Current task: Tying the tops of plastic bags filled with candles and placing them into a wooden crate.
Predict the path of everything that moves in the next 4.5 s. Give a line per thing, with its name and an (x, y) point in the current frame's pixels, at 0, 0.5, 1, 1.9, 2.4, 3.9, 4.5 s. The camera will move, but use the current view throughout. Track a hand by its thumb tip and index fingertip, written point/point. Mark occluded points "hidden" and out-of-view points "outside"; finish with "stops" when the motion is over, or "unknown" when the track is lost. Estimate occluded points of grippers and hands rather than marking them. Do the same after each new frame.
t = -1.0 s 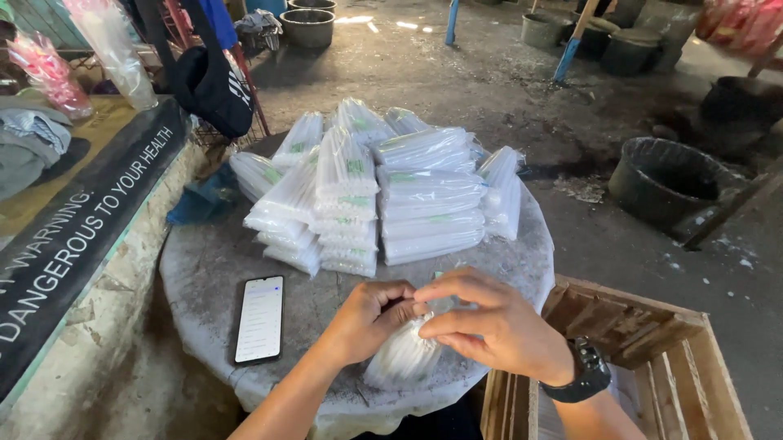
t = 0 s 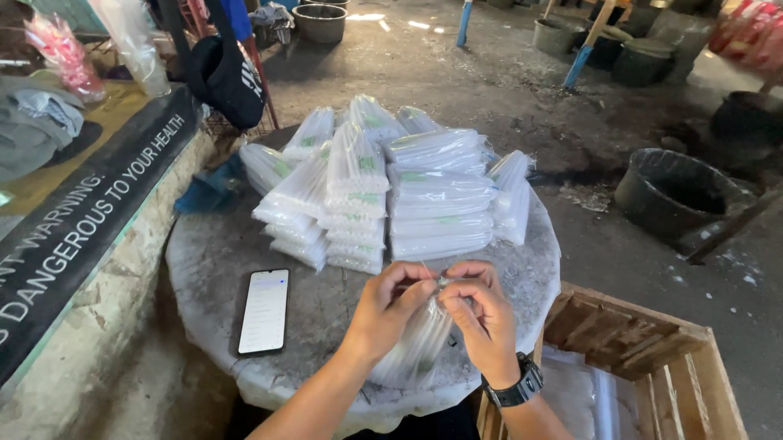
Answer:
clear plastic bag of white candles: (417, 340) (423, 345) (416, 346) (412, 332) (414, 334) (377, 331) (407, 324)
left hand: (427, 282)/(430, 287) (431, 308)/(436, 298) (430, 273)/(430, 273) (427, 259)/(425, 276) (423, 280)/(401, 287) (356, 347)/(331, 316) (399, 358)/(385, 327)
right hand: (452, 298)/(441, 299) (443, 287)/(449, 304) (441, 282)/(437, 287) (445, 281)/(445, 271) (459, 288)/(459, 294) (387, 330)/(384, 299) (409, 338)/(414, 314)

